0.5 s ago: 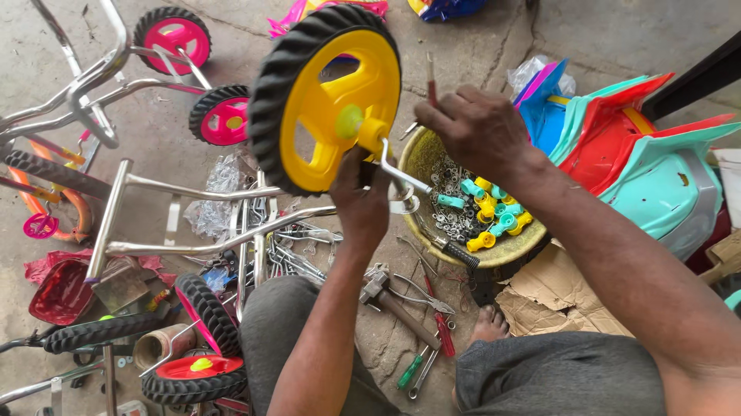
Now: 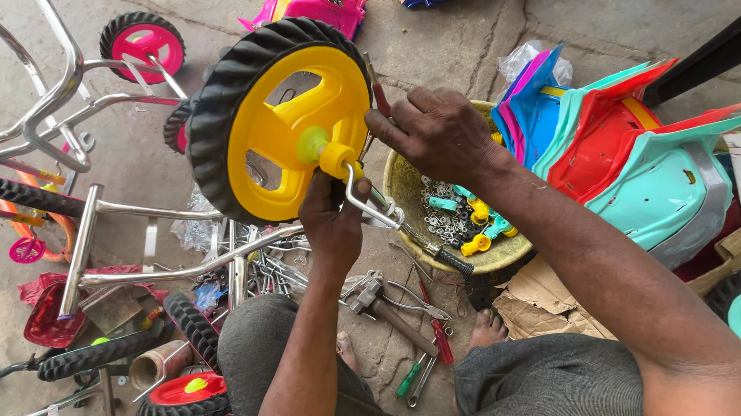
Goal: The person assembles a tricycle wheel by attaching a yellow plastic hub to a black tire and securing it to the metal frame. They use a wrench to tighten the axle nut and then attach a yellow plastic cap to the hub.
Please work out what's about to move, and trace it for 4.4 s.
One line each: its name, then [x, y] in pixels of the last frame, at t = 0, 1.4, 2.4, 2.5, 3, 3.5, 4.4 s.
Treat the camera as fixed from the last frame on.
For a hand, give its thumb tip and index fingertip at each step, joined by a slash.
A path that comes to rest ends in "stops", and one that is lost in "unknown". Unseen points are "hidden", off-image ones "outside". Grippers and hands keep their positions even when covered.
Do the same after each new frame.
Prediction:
yellow wheel with black tire, crank and fork assembly: [284, 121] [285, 129] [301, 130] [303, 128] [302, 139] [295, 137] [294, 144]
red three-way Y wrench: [381, 99] [371, 120] hidden hidden [402, 316] stops
left hand: [365, 183]/[351, 164] [360, 185]/[354, 177] [366, 194]/[360, 167] [362, 190]/[358, 161] [361, 192]/[358, 147] [313, 181]/[363, 162] [306, 194]/[356, 186]
right hand: [389, 124]/[369, 113] [364, 145]/[349, 142] [433, 169]/[438, 163] [418, 245]/[423, 235] [390, 310]/[383, 290] [366, 217]/[373, 204] [338, 206]/[350, 203]

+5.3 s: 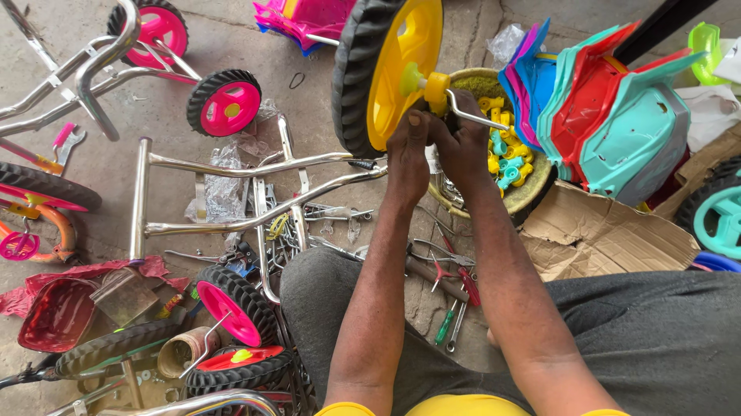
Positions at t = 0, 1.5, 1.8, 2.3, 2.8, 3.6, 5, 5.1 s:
yellow wheel with black tire, crank and fork assembly: [390, 69] [390, 65] [390, 67] [337, 85] [263, 165] [342, 106] [441, 86] [439, 86]
left hand: [414, 118]/[435, 128] [441, 119]/[433, 125] [435, 119]/[428, 120] [384, 170]/[378, 160] [306, 238]/[287, 237] [367, 181]/[349, 189] [418, 145]/[410, 147] [416, 142]/[410, 148]
right hand: [422, 115]/[433, 98] [441, 121]/[441, 105] [439, 123]/[441, 110] [402, 171]/[401, 149] [308, 255]/[293, 228] [364, 195]/[361, 184] [446, 160]/[443, 150] [445, 156]/[445, 144]

